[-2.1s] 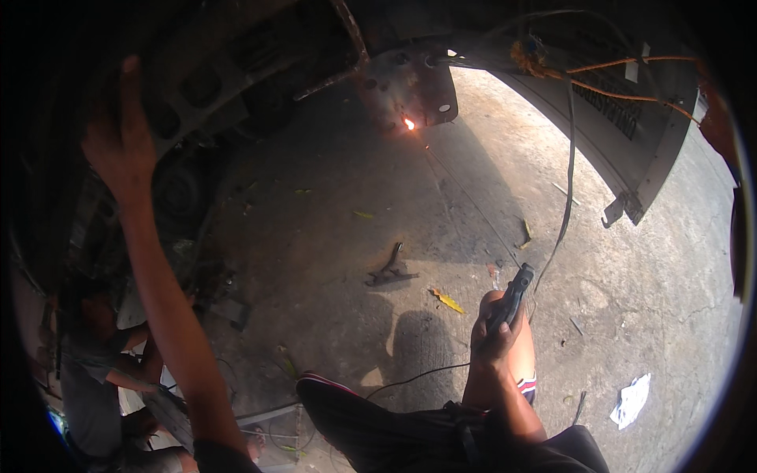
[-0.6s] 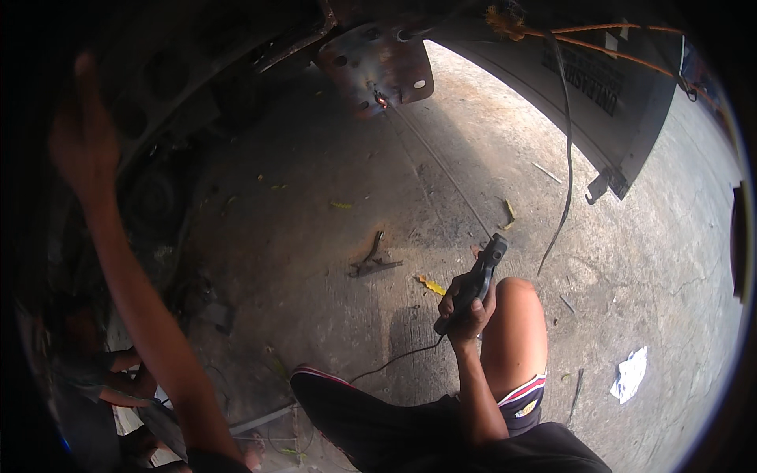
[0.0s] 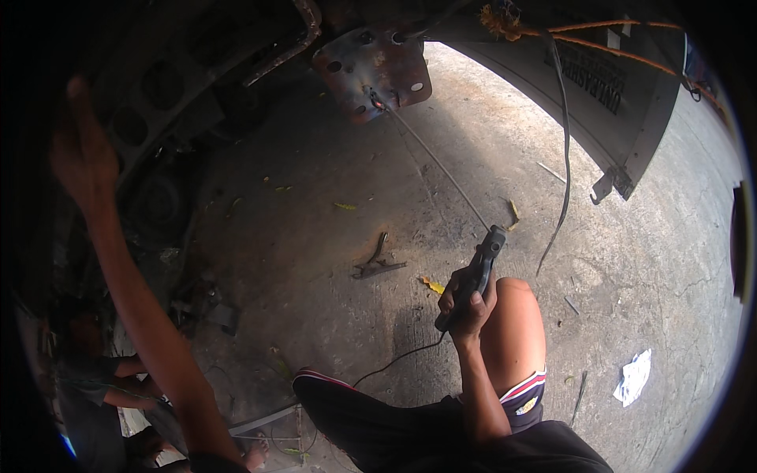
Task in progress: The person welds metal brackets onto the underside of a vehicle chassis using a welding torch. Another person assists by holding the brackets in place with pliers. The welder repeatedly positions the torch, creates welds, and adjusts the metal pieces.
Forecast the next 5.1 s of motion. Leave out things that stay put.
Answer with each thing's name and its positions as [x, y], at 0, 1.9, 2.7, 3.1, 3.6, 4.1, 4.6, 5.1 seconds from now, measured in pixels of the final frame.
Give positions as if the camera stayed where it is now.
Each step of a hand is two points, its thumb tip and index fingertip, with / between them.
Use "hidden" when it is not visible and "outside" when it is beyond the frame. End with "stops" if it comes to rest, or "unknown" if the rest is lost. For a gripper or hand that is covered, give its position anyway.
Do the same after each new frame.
black welding electrode holder with rod: [473, 277] [479, 286] [478, 286] [479, 289] [480, 295] [478, 305] [420, 362] [389, 368]
left hand: [78, 85]/[91, 105] [76, 97]/[78, 88] [70, 96]/[75, 94] [71, 98]/[87, 131] [69, 95]/[70, 105] [80, 99]/[81, 95] [142, 81]/[104, 83] [148, 76]/[94, 93]
right hand: [479, 291]/[471, 261] [473, 292]/[468, 262] [473, 287]/[469, 255] [472, 288]/[469, 256] [473, 288]/[469, 254] [492, 300]/[486, 270] [464, 330]/[476, 319] [449, 352]/[479, 317]

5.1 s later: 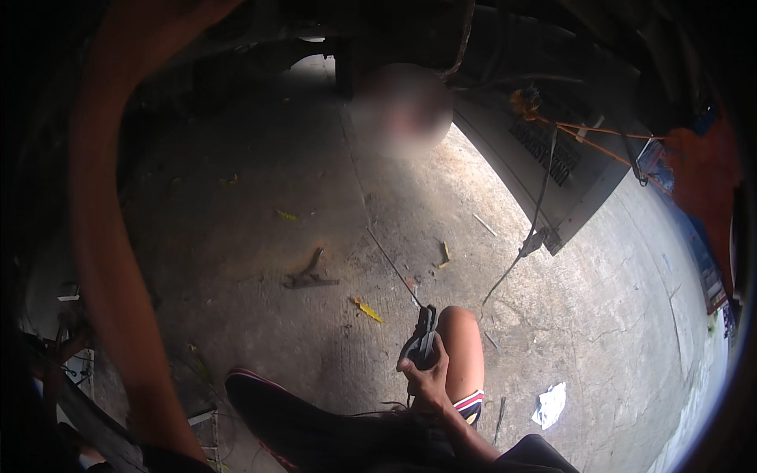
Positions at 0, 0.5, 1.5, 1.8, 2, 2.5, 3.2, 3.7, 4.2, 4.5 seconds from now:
black welding electrode holder with rod: [421, 338] [484, 345] [365, 355] [364, 356] [347, 349] [338, 375] [323, 367] stops
metal locking pliers: [310, 276] [310, 276] [310, 276] [310, 276] [310, 276] [310, 276] [310, 276] [310, 276] [314, 290] [310, 297]
left hand: outside outside outside outside [145, 128]/[150, 143] [261, 432]/[237, 420] [253, 432]/[241, 420] [270, 445]/[261, 435] [286, 440]/[277, 432] [295, 393]/[272, 383]
right hand: [399, 360]/[422, 333] [437, 377]/[465, 328] [353, 342]/[359, 337] [341, 342]/[347, 340] [335, 324]/[339, 332] [351, 347]/[343, 355] [331, 363]/[330, 358] [334, 300]/[336, 286] [328, 304]/[328, 297] [332, 307]/[335, 309]

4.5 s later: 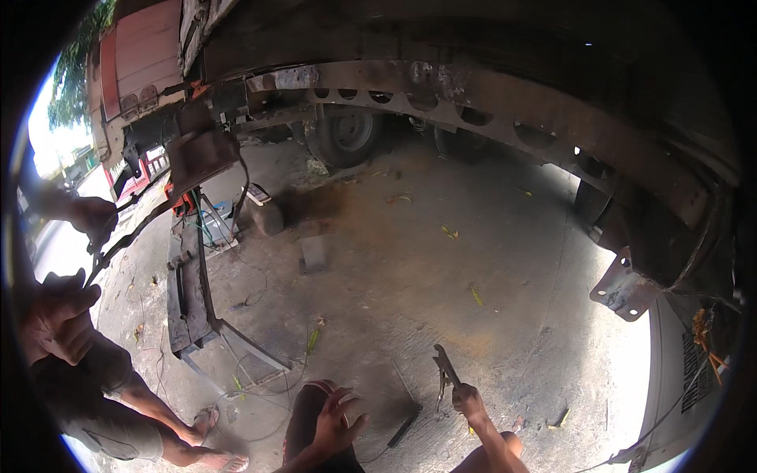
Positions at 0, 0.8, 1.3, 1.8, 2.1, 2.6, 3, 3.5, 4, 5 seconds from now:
metal locking pliers: [447, 372] [411, 418] [410, 426] [409, 429] [408, 433] [393, 446] [404, 447] [403, 447] [440, 346] [428, 405]
left hand: [369, 421]/[362, 400] [430, 445]/[422, 414] [428, 448]/[418, 426] [430, 452]/[419, 426] [424, 452]/[420, 433] [393, 435]/[401, 437] [412, 443]/[415, 446] [409, 442]/[413, 445] [453, 364]/[456, 352] [438, 422]/[440, 409]
right hand: [453, 392]/[454, 395] [402, 450]/[402, 446] [401, 457]/[399, 450] [403, 459]/[402, 455] [402, 463]/[401, 457] [402, 445]/[410, 428] [500, 132]/[517, 85] [493, 128]/[514, 84] [446, 390]/[469, 343] [415, 450]/[430, 414]

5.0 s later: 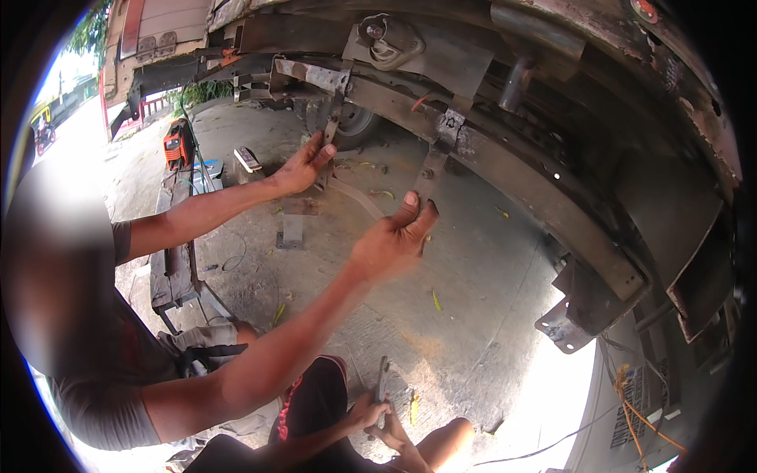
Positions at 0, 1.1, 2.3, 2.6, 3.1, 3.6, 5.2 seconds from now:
metal locking pliers: [381, 390] [460, 211] [461, 201] [463, 199] [463, 199] [464, 198] [464, 209]
left hand: [386, 407]/[389, 396] [484, 236]/[482, 204] [488, 205]/[481, 206] [483, 188]/[485, 214] [483, 186]/[484, 213] [483, 185]/[483, 213] [494, 222]/[486, 238]
right hand: [363, 429]/[379, 399] [472, 291]/[485, 207] [463, 269]/[484, 232] [467, 265]/[487, 229] [470, 263]/[485, 237] [470, 266]/[486, 246] [426, 324]/[436, 305]

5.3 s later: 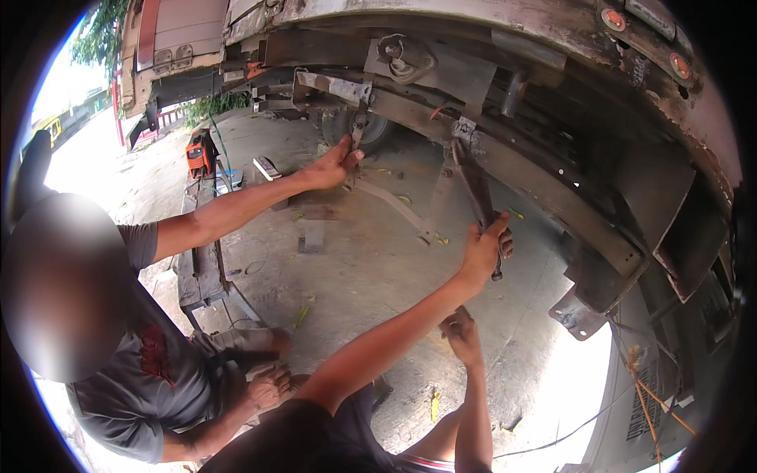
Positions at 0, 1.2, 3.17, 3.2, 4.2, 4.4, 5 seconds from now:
black welding electrode holder with rod: [381, 394] [381, 394] [377, 398] [377, 398] [498, 447] [520, 396] [503, 333]
left hand: [506, 212]/[499, 228] [507, 209]/[502, 225] [516, 216]/[515, 222] [515, 216]/[511, 224] [509, 224]/[505, 231] [508, 226]/[507, 229] [506, 248]/[507, 227]
right hand: [438, 323]/[446, 308] [385, 411]/[387, 412] [362, 409]/[375, 411] [363, 408]/[373, 410] [459, 428]/[513, 414] [455, 401]/[537, 369] [448, 348]/[527, 324]

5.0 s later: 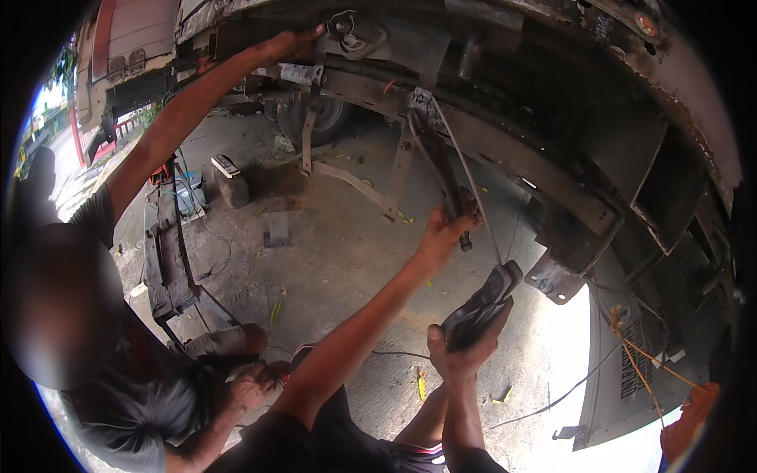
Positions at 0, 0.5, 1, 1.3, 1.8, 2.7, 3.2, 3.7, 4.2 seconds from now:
metal locking pliers: [442, 174] [443, 174] [443, 177] [455, 198] [443, 174] stops
left hand: [474, 220]/[472, 200] [472, 219]/[471, 200] [472, 219]/[471, 200] [468, 217]/[471, 216] [474, 219]/[473, 201] stops

